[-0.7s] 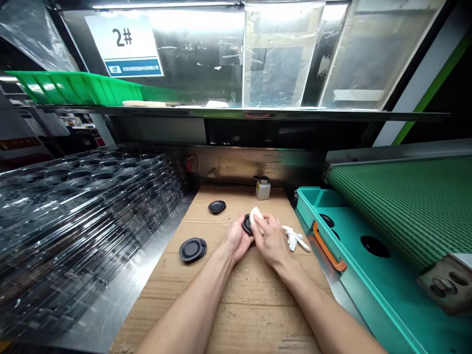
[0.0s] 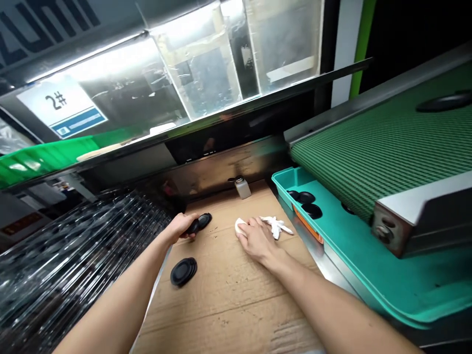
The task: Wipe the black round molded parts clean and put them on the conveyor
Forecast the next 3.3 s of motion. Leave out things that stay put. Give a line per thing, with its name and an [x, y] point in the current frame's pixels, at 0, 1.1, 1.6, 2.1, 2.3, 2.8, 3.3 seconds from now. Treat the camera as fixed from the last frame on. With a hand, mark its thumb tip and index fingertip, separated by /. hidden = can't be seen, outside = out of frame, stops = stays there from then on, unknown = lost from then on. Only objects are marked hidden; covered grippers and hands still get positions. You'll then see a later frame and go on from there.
black round molded part: [192, 228] [202, 221] [223, 286] outside outside outside outside
left hand: [202, 213]/[197, 222] [218, 215]/[213, 209] unknown
right hand: [239, 233]/[241, 233] [235, 236]/[240, 229] outside outside outside outside outside

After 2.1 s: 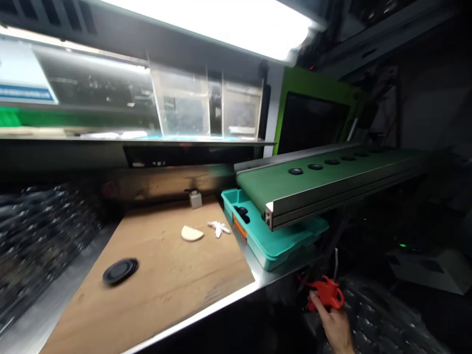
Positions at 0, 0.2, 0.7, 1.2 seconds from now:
red air blow gun: [326, 293] outside outside outside
left hand: [191, 309]/[193, 304] outside outside outside
right hand: [312, 297]/[313, 294] outside outside outside

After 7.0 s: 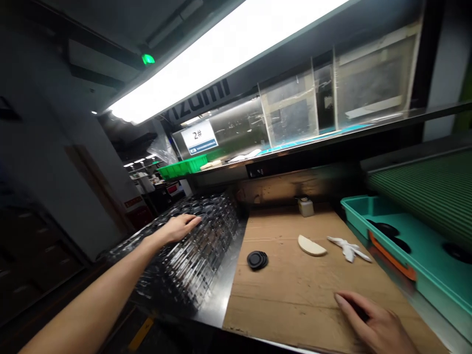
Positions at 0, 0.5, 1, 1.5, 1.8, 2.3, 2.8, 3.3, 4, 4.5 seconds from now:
black round molded part: hidden outside outside [382, 172] [296, 231] [297, 241] [297, 239] [296, 238] [296, 238] [297, 243]
cream half-round sponge: [311, 246] hidden hidden hidden [320, 226] [300, 230] [301, 228] [304, 227] [304, 242] [299, 236]
left hand: [201, 221]/[199, 218] [286, 225]/[281, 221] outside [413, 168]/[396, 167] [298, 230]/[295, 221] [295, 232]/[303, 230] [293, 232]/[300, 230] [291, 231]/[298, 229] [292, 229]/[298, 227] [296, 232]/[303, 230]
right hand: [342, 305]/[338, 299] [304, 245]/[305, 240] unknown

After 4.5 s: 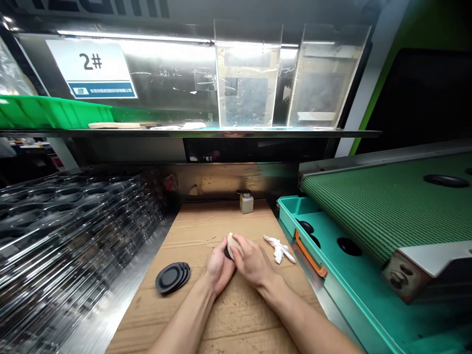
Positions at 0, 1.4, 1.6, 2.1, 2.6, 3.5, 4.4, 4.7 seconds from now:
black round molded part: [229, 252] [237, 248] [234, 246] [236, 247] [235, 245] [231, 245] [231, 245] [236, 241]
cream half-round sponge: [232, 243] [249, 253] [240, 259] [243, 236] [244, 235] [253, 236] [254, 236] [250, 247]
left hand: [230, 236]/[238, 234] [233, 236]/[241, 236] [233, 236]/[241, 235] [232, 237]/[241, 236] [228, 237]/[238, 235] [222, 237]/[230, 232] [228, 236]/[233, 232] [244, 245]/[230, 223]
right hand: [238, 244]/[235, 233] [245, 247]/[242, 249] [243, 246]/[240, 247] [245, 237]/[246, 240] [244, 240]/[245, 241] [258, 229]/[255, 228] [256, 230]/[255, 231] [252, 238]/[251, 239]

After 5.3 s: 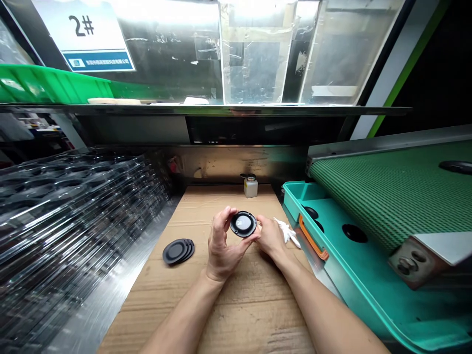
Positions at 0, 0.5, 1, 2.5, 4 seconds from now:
black round molded part: [243, 224] [243, 224] [242, 224] [234, 221] [208, 262]
left hand: [256, 239]/[229, 209] [257, 240]/[230, 212] [255, 239]/[231, 211] [240, 222]/[229, 207] [216, 265]/[217, 239]
right hand: [254, 223]/[253, 223] [254, 223]/[253, 223] [254, 225]/[253, 224] [255, 217]/[257, 211] [252, 221]/[252, 217]

